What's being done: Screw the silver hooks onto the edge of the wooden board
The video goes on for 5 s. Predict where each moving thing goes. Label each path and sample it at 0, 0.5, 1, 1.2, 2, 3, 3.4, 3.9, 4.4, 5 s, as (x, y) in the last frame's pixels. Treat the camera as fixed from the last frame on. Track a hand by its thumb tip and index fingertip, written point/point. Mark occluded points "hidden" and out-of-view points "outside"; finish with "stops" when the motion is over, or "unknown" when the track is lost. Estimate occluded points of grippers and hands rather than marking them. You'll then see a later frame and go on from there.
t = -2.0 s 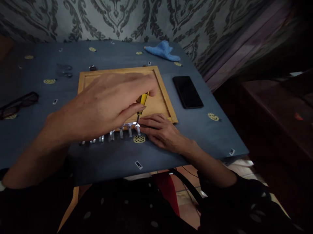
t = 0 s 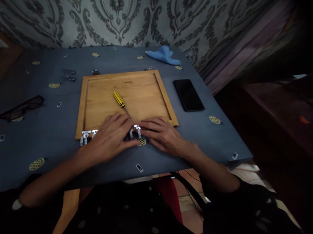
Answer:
yellow and black screwdriver: (122, 105) (122, 105) (122, 105) (122, 105) (122, 105) (122, 105) (120, 102) (155, 89) (150, 100) (148, 102)
right hand: (147, 135)/(135, 133) (147, 136)/(135, 133) (147, 136)/(135, 134) (146, 135)/(136, 134) (146, 135)/(137, 133) (149, 122)/(139, 115) (121, 106)/(117, 90) (144, 90)/(148, 93) (139, 103)/(148, 107) (136, 106)/(146, 109)

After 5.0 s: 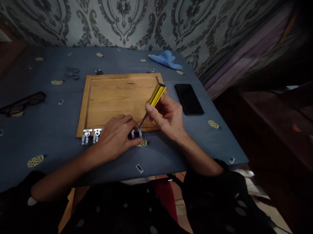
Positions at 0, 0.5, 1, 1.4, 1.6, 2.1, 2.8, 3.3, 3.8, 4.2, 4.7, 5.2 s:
yellow and black screwdriver: (153, 103) (153, 102) (150, 113) (145, 110) (149, 112) (153, 113) (153, 112) (155, 110) (153, 110) (152, 113) (152, 112) (163, 106)
right hand: (141, 106)/(149, 110) (142, 104)/(150, 110) (134, 119)/(145, 116) (142, 117)/(134, 113) (139, 122)/(144, 117) (142, 121)/(143, 115) (139, 120)/(150, 117) (141, 114)/(153, 114) (140, 118)/(146, 114) (143, 120)/(146, 117) (144, 120)/(142, 115) (144, 112)/(156, 113)

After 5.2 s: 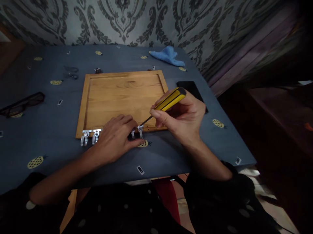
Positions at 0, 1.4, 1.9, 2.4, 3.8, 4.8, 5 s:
yellow and black screwdriver: (163, 106) (148, 110) (150, 114) (150, 115) (153, 109) (153, 113) (154, 114)
right hand: (142, 113)/(156, 113) (142, 119)/(137, 114) (135, 121)/(148, 120) (136, 120)/(152, 121) (138, 115)/(141, 107) (137, 118)/(142, 117) (137, 117)/(141, 116)

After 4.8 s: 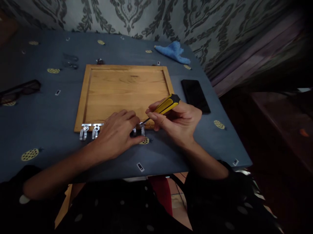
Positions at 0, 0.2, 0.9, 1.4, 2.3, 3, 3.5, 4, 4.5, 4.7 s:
yellow and black screwdriver: (161, 109) (161, 110) (167, 102) (164, 103) (158, 106) (159, 108) (163, 104) (161, 105) (159, 106) (157, 103)
right hand: (144, 113)/(147, 112) (143, 112)/(147, 111) (151, 103)/(155, 107) (147, 106)/(152, 109) (149, 114)/(148, 113) (141, 114)/(155, 116) (145, 109)/(155, 111) (143, 110)/(154, 113) (142, 113)/(151, 111) (148, 113)/(144, 105)

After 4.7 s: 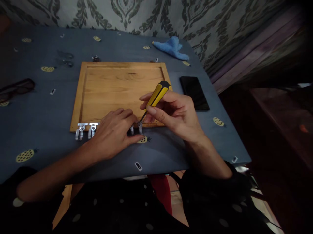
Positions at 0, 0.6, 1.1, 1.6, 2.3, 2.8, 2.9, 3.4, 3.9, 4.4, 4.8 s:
yellow and black screwdriver: (154, 101) (154, 104) (155, 105) (165, 97) (158, 101) (156, 103) (156, 103) (156, 104) stops
right hand: (144, 111)/(140, 102) (138, 113)/(150, 112) (137, 115)/(151, 111) (147, 101)/(159, 103) (139, 108)/(149, 109) (139, 112)/(149, 113) (139, 112)/(148, 112) (141, 113)/(141, 107) (138, 114)/(147, 115) (138, 115)/(147, 115) (138, 112)/(148, 113)

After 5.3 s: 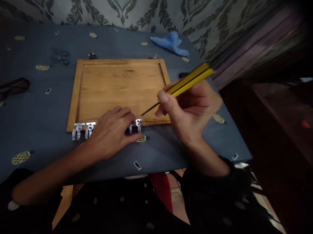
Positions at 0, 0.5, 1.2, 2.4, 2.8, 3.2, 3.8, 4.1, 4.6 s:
yellow and black screwdriver: (176, 90) (158, 99) (168, 96) (156, 101) (157, 100) (156, 102) (163, 97) (160, 98) (159, 98)
right hand: (152, 95)/(165, 101) (138, 104)/(154, 110) (144, 101)/(154, 101) (137, 112)/(146, 114) (141, 109)/(140, 105) (140, 111)/(141, 104) (141, 106)/(150, 104) (140, 107)/(150, 107) (139, 109)/(149, 106)

